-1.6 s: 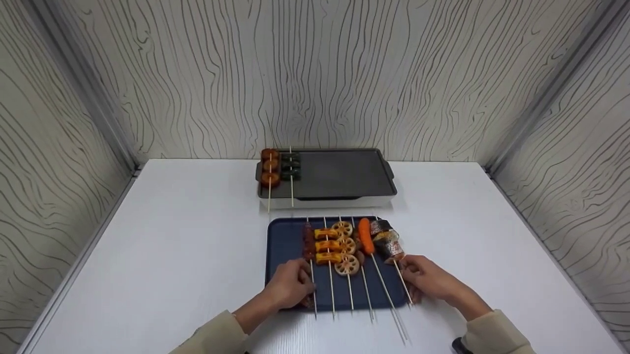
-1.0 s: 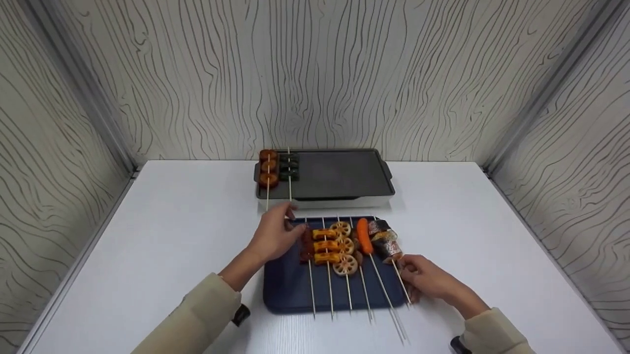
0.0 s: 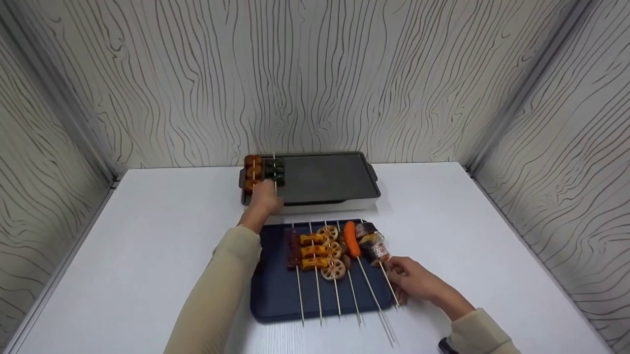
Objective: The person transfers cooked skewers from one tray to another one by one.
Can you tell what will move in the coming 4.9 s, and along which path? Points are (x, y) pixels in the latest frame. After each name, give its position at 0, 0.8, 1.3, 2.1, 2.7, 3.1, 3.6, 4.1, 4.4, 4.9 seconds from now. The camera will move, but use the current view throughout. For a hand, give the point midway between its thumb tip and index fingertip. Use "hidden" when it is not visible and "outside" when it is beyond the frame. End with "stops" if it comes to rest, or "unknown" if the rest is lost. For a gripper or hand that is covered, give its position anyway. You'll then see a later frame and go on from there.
green pepper skewer: (275, 173) (282, 162) (296, 162) (309, 194) (290, 235) (282, 249) (281, 252) stops
left hand: (286, 202) (291, 201) (306, 200) (317, 241) (302, 281) (292, 292) (292, 295) (295, 295) (292, 288) (280, 247)

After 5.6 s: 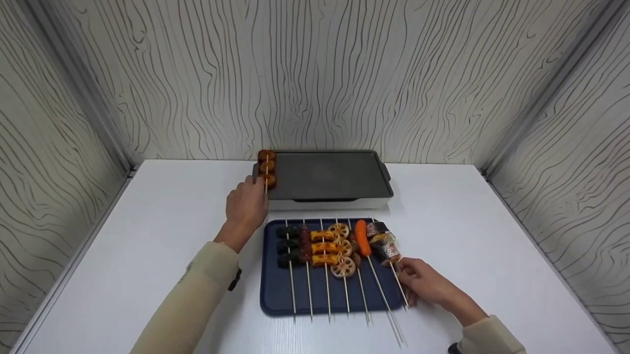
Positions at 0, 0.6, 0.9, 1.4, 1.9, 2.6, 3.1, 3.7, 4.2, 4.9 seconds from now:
brown mushroom skewer: (267, 170) (267, 169) (267, 170) (268, 171) (270, 164) (269, 206) (270, 236) (275, 245) (267, 246) (269, 247)
left hand: (270, 198) (275, 201) (277, 202) (275, 205) (275, 204) (272, 254) (275, 285) (279, 290) (274, 294) (281, 295)

